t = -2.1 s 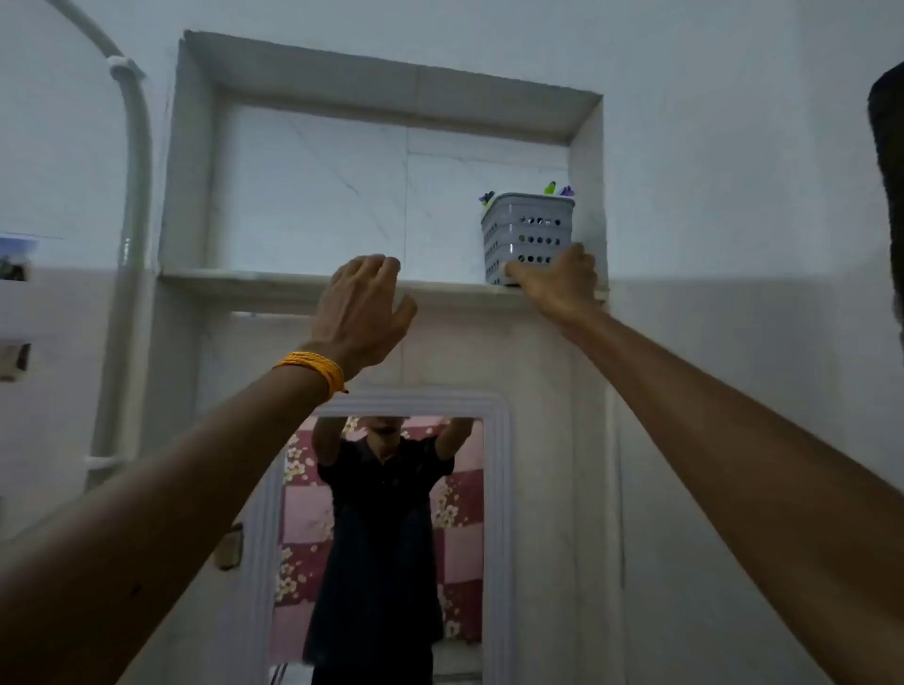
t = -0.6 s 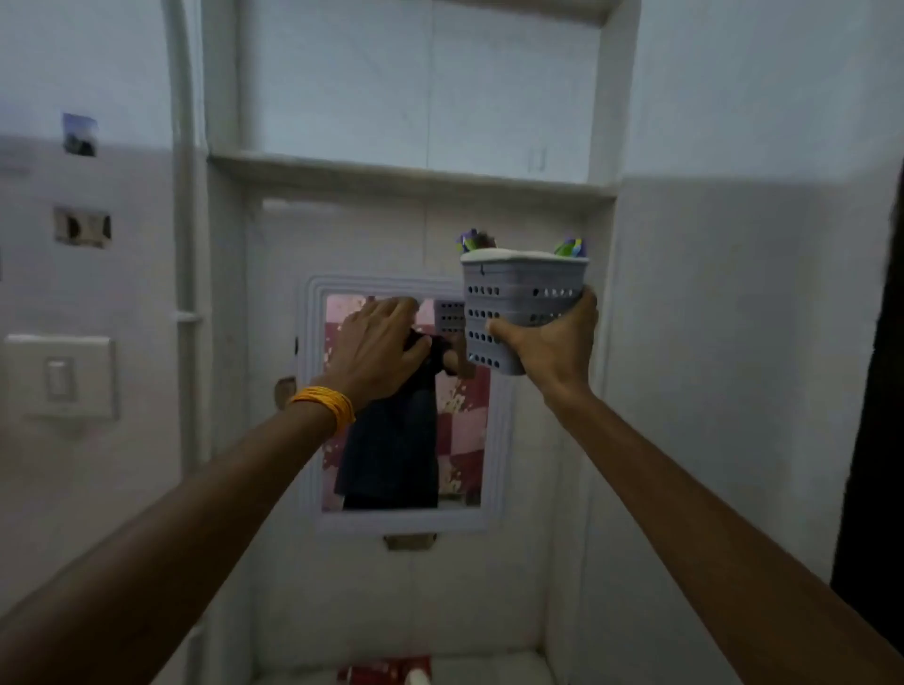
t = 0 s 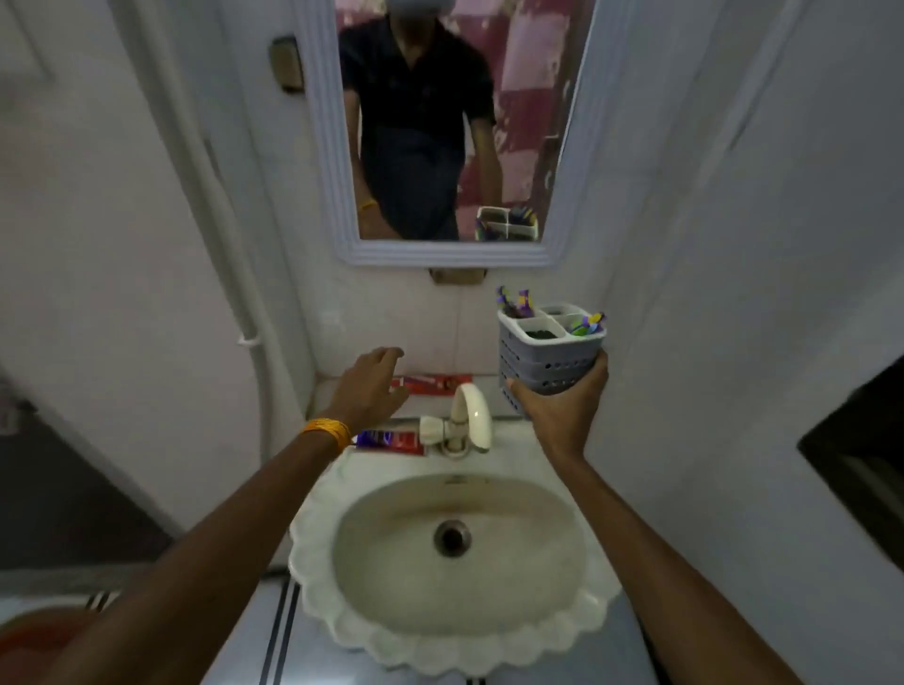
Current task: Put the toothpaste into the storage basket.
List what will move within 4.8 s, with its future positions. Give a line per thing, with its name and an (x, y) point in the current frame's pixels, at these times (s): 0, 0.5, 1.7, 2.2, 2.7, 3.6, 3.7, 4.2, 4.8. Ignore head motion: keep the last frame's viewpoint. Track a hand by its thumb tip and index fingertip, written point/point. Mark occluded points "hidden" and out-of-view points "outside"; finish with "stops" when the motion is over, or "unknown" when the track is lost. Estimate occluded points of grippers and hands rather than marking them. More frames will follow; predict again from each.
gray perforated storage basket: (549, 353) (525, 400) (526, 412) (533, 413) (530, 416) (524, 411) stops
purple and red toothpaste tube with white cap: (387, 441) (399, 437) (470, 326) (533, 359) (535, 366) (528, 381) stops
red toothpaste tube with red cap: (432, 383) (432, 383) (432, 383) (432, 383) (432, 383) (432, 383) (432, 383) (437, 386) (460, 307)
left hand: (405, 389)/(397, 351) (390, 446)/(390, 425) (463, 332)/(467, 314) (511, 362)/(531, 353) (522, 361)/(538, 360) (510, 344)/(521, 344) (471, 347)/(482, 343) (412, 399)/(409, 383) (450, 305)/(445, 292)
right hand: (503, 383)/(585, 346) (485, 425)/(551, 400) (481, 439)/(551, 407) (493, 435)/(556, 418) (492, 441)/(554, 417) (489, 442)/(548, 412) (488, 445)/(548, 413) (485, 444)/(546, 412) (483, 439)/(544, 410)

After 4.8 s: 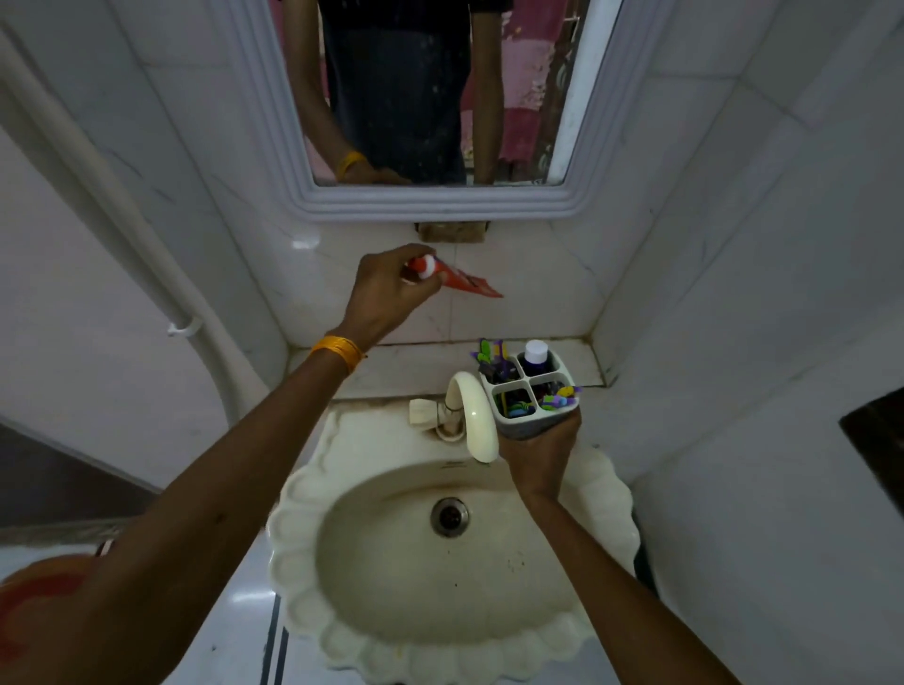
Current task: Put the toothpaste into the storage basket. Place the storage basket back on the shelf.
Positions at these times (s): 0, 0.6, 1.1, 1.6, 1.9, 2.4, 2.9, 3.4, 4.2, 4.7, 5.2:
gray perforated storage basket: (528, 394) (533, 393) (535, 395) (542, 399) (541, 399) (538, 386) (598, 277) outside hidden hidden hidden
purple and red toothpaste tube with white cap: (535, 360) (540, 360) (540, 362) (541, 361) (539, 361) (540, 350) (621, 196) hidden hidden hidden hidden
red toothpaste tube with red cap: (455, 277) (507, 360) (516, 384) (527, 400) (526, 402) (521, 380) (595, 244) hidden hidden hidden hidden
left hand: (441, 277)/(434, 257) (499, 340)/(479, 340) (521, 355)/(493, 356) (527, 393)/(514, 376) (539, 402)/(516, 381) (481, 320)/(458, 316) (449, 233)/(425, 208) outside unknown
right hand: (483, 431)/(556, 394) (486, 429)/(563, 395) (487, 429)/(561, 393) (488, 430)/(565, 399) (487, 430)/(560, 400) (493, 417)/(566, 385) (538, 309)/(641, 263) outside unknown

